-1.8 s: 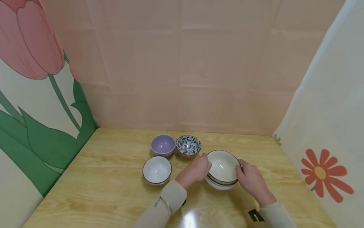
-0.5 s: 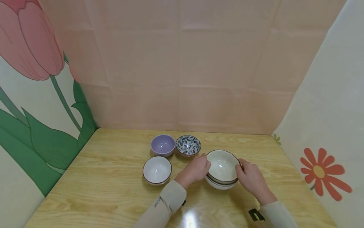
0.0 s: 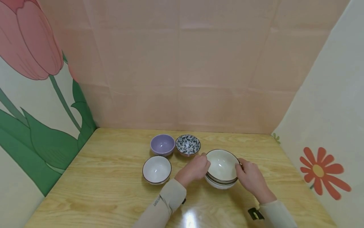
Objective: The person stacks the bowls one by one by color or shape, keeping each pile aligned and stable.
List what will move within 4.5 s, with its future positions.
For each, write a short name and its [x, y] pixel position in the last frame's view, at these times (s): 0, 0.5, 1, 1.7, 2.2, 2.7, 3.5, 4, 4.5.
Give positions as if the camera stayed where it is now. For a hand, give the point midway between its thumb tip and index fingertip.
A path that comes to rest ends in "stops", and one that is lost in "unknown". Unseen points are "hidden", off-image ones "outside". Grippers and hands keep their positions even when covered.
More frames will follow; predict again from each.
left hand: [217, 161] [217, 162] [217, 163] [217, 161] [217, 159] [216, 159] [216, 158] [217, 158] [189, 150]
right hand: [245, 161] [245, 161] [244, 161] [244, 161] [245, 160] [245, 159] [245, 159] [244, 158] [239, 154]

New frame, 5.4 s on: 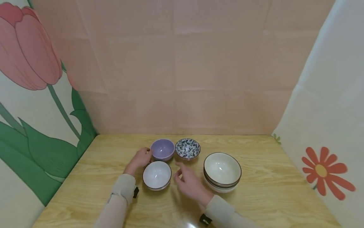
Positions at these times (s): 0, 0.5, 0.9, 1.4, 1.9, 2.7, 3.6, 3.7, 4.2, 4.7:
purple bowl: [163, 150] [162, 150] [158, 147] [153, 145] [151, 151] [155, 169] [160, 171] [161, 171] [168, 169] [170, 168]
small white brown-rimmed bowl: [157, 175] [157, 175] [157, 175] [157, 175] [157, 175] [157, 175] [157, 175] [158, 187] [165, 186] [168, 185]
left hand: [161, 151] [163, 153] [160, 152] [153, 146] [149, 150] [154, 165] [157, 169] [158, 169] [164, 164] [167, 164]

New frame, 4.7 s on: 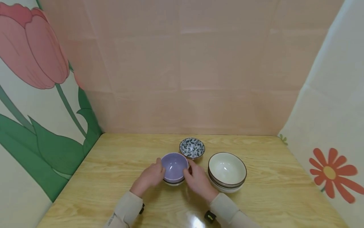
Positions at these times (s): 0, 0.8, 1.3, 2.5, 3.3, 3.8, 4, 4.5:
left hand: [171, 163] [171, 165] [172, 167] [173, 165] [180, 144] [183, 144] [185, 145] [190, 144]

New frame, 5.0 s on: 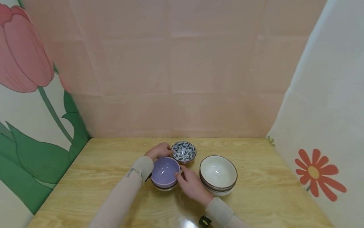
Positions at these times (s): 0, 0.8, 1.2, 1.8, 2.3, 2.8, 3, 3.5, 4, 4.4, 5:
purple bowl: [165, 172] [166, 168] [166, 169] [167, 172] [173, 179] stops
blue floral patterned bowl: [184, 152] [172, 151] [168, 150] [161, 146] [153, 141] [155, 146] [155, 148] [158, 155] [163, 161] stops
left hand: [182, 153] [171, 152] [168, 153] [161, 150] [152, 141] [154, 147] [154, 147] [157, 155] [161, 160] stops
right hand: [185, 169] [185, 168] [185, 167] [185, 168] [186, 166] [188, 162] [189, 162] [189, 161] [188, 159] stops

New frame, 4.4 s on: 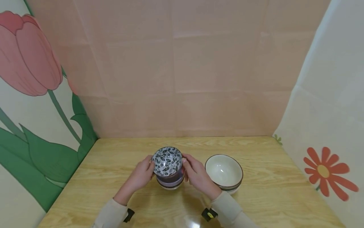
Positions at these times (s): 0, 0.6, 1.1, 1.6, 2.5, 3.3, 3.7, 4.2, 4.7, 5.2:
right hand: [191, 157] [189, 158] [188, 160] [189, 159] [190, 161] [191, 163] stops

